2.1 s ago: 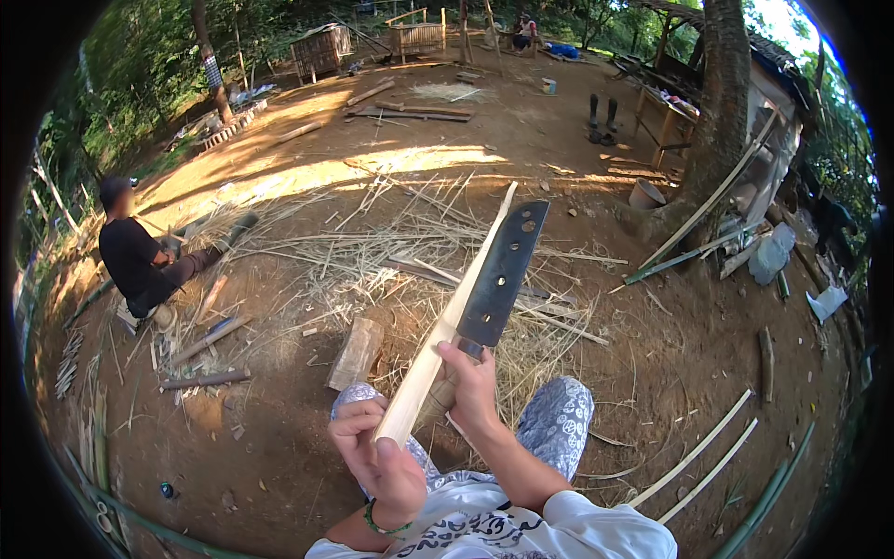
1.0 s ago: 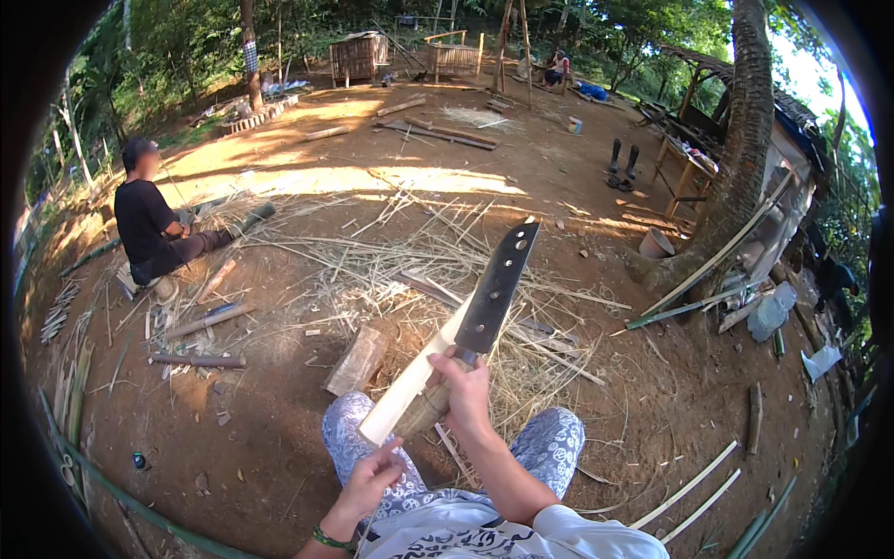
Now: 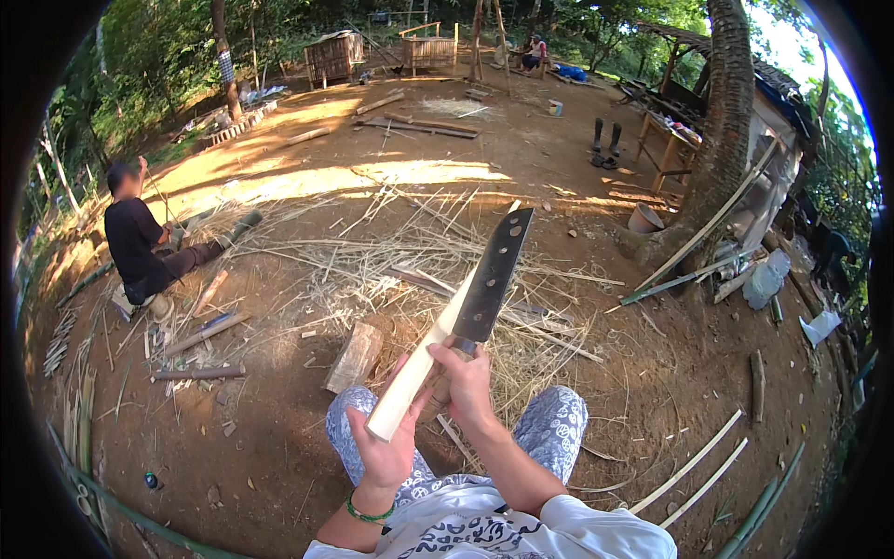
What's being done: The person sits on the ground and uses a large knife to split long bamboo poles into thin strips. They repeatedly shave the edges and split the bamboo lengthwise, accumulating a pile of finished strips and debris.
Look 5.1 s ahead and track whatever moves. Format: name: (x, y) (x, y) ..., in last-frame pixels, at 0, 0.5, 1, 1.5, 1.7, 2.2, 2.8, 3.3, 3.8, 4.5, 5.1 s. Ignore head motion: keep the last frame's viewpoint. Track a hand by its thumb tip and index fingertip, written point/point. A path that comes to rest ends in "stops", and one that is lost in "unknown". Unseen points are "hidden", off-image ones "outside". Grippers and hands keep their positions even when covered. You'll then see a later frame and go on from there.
large knife with holes in the blade: (486, 289) (493, 286) (505, 282) (525, 306) (510, 327) (422, 369) (441, 342) (457, 311) (478, 325) (467, 428) (469, 427)
long bamboo strip, green on one side and pale on the other: (443, 328) (443, 324) (451, 320) (450, 324) (452, 328) (463, 325) (457, 320) (443, 320) (437, 316) (437, 307) (458, 298)
left hand: (334, 406)/(403, 359) (345, 410)/(398, 355) (382, 406)/(412, 351) (422, 411)/(420, 351) (430, 419)/(422, 353) (425, 429)/(423, 361) (405, 431)/(407, 364) (369, 439)/(379, 378) (359, 428)/(369, 368) (322, 414)/(350, 366) (337, 414)/(371, 399)
right hand: (434, 345)/(445, 344) (437, 340)/(446, 343) (447, 339)/(457, 342) (486, 377)/(491, 377) (492, 395)/(501, 396) (478, 413)/(494, 407) (477, 393)/(489, 393) (490, 354)/(495, 354) (489, 365)/(497, 371) (455, 443)/(460, 449) (454, 448)/(459, 453)

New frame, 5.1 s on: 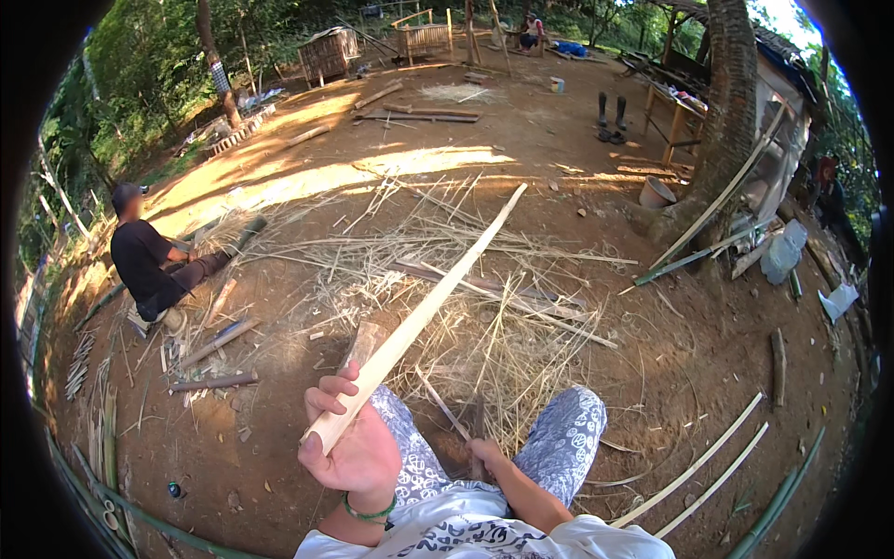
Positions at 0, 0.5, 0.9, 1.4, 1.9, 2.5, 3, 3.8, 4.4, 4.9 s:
large knife with holes in the blade: (478, 422) (487, 412) (488, 350) (349, 394) (365, 399) (480, 303) (437, 311) (494, 298) (466, 331) (488, 314)
long bamboo strip, green on one side and pale on the other: (426, 307) (419, 305) (378, 327) (372, 353) (376, 362) (389, 347) (373, 333) (386, 324) (427, 355) (436, 336)
left hand: (305, 433)/(340, 417) (301, 419)/(329, 412) (213, 458)/(264, 444) (187, 501)/(239, 507) (209, 544)/(268, 530) (208, 512)/(269, 518) (194, 466)/(243, 491) (225, 488)/(258, 483) outside/(309, 519) outside/(318, 536)
right hand: (463, 445)/(469, 449) (477, 433)/(477, 439) (480, 399)/(486, 405) (420, 441)/(425, 419) (439, 444)/(445, 422) (489, 342)/(494, 347) (458, 360)/(466, 360) (496, 351)/(504, 353) (483, 395)/(490, 390) (501, 355)/(512, 354)

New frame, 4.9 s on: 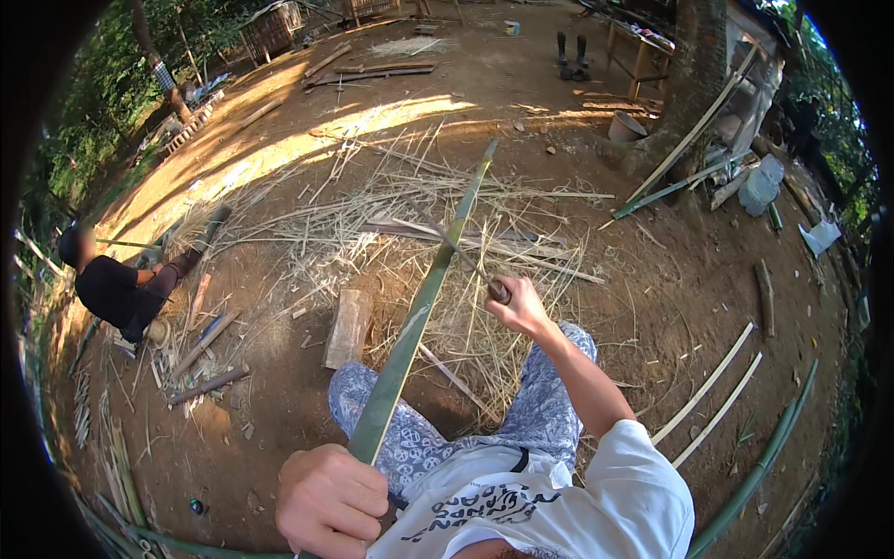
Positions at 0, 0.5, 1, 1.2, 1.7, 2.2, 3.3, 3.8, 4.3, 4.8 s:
large knife with holes in the blade: (472, 263) (492, 229) (488, 210) (489, 200) (368, 319) (414, 280) (467, 269) (412, 322) (436, 289) (429, 304)
long bamboo strip, green on one side and pale on the other: (426, 296) (431, 272) (416, 303) (402, 300) (391, 307) (391, 315) (385, 324) (367, 331) (357, 330) (355, 352)
left hand: outside/(342, 544) (370, 554)/(327, 518) (354, 546)/(338, 498) (329, 459)/(327, 393) (285, 406)/(337, 419) (295, 405)/(336, 423) (247, 477)/(302, 493) (245, 474)/(295, 495) (247, 465)/(288, 484) (268, 469)/(298, 484)
right hand: (491, 304)/(503, 302) (477, 268)/(479, 279) (441, 237)/(446, 240) (435, 235)/(449, 240) (438, 364)/(449, 353) (488, 306)/(487, 303) (486, 309)/(493, 311) (465, 348)/(469, 342) (476, 329)/(480, 325) (471, 335)/(476, 332)

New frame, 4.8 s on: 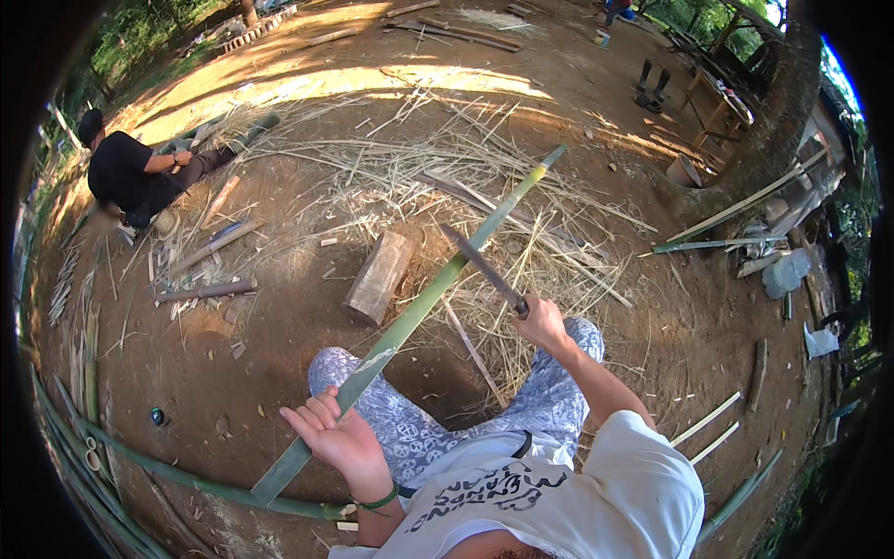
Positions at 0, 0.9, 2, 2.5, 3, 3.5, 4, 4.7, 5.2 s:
large knife with holes in the blade: (489, 273) (491, 263) (518, 229) (525, 232) (519, 231) (507, 231) (513, 230) stops
long bamboo strip, green on one side and pale on the other: (425, 300) (390, 347) (418, 326) (431, 335) (419, 340) (399, 349) (411, 339) (407, 333) (417, 328)
left hand: (283, 409)/(317, 432) (287, 425)/(317, 440) (413, 346)/(408, 339) (402, 290)/(388, 295) (178, 435)/(203, 441) (196, 465)/(241, 459) (254, 451)/(260, 478) (427, 370)/(414, 345) (376, 350)/(368, 348)
right hand: (522, 316)/(527, 314) (490, 315)/(494, 314) (467, 268)/(481, 266) (477, 273)/(492, 273) (472, 266)/(489, 263) (463, 265)/(477, 261) (467, 269)/(479, 268) stops

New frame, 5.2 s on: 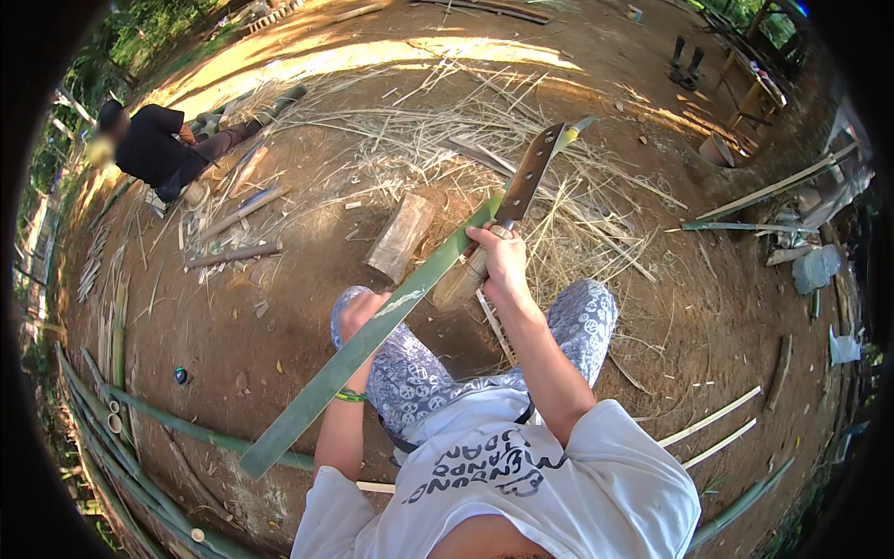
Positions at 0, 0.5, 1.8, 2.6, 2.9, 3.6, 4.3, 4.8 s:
large knife with holes in the blade: (524, 186) (540, 196) (455, 286) (489, 262) (564, 235) (552, 179) (489, 242) (492, 250)
long bamboo strip, green on one side and pale on the other: (422, 279) (435, 267) (478, 262) (466, 278) (472, 267) (439, 285) (463, 254) (457, 252)
left hand: (384, 302)/(378, 300) (367, 357)/(373, 291) (379, 382)/(418, 327) (368, 425)/(402, 362) (366, 420)/(400, 360) (249, 501)/(261, 453) (244, 461)/(301, 459) (235, 458)/(291, 465)
right hand: (470, 229)/(483, 229) (475, 230)/(488, 229) (528, 343)/(532, 329) (549, 316)/(549, 311) (579, 279)/(585, 282) (511, 221)/(520, 222) (530, 298)/(538, 294) (541, 292)/(546, 289)

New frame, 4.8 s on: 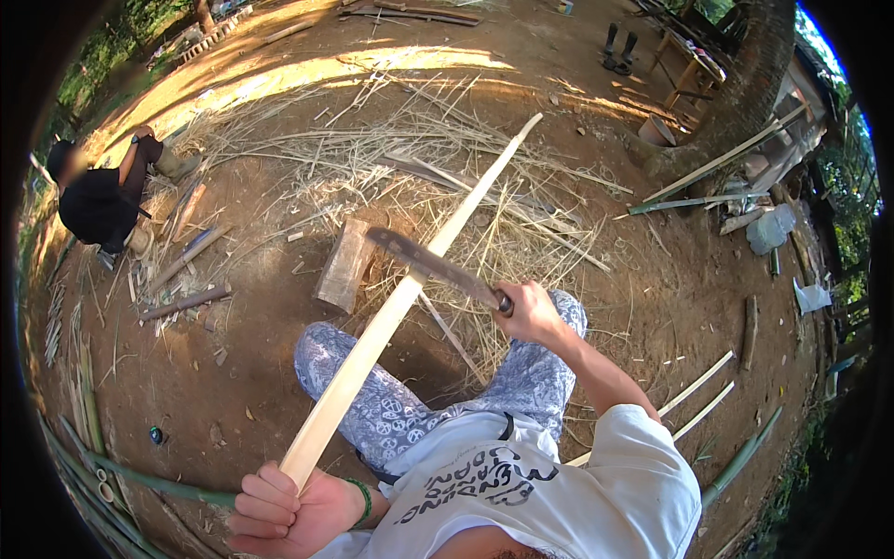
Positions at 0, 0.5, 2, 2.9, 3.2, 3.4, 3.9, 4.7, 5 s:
large knife with holes in the blade: (444, 271) (481, 230) (487, 220) (480, 217) (508, 209) (519, 201) (465, 225) (475, 253) (368, 323)
long bamboo strip, green on one side and pale on the other: (409, 289) (420, 278) (397, 287) (391, 311) (390, 312) (388, 318) (364, 328) (389, 343) (438, 324)
left hand: (232, 536)/(287, 533) (231, 529)/(286, 525) outside unknown
right hand: (500, 308)/(505, 304) (528, 267)/(528, 266) (526, 248)/(526, 244) (513, 248)/(515, 245) (526, 234)/(534, 232) (520, 236)/(523, 238) (433, 247)/(433, 249) (450, 322)/(464, 322) (441, 409)/(453, 389)

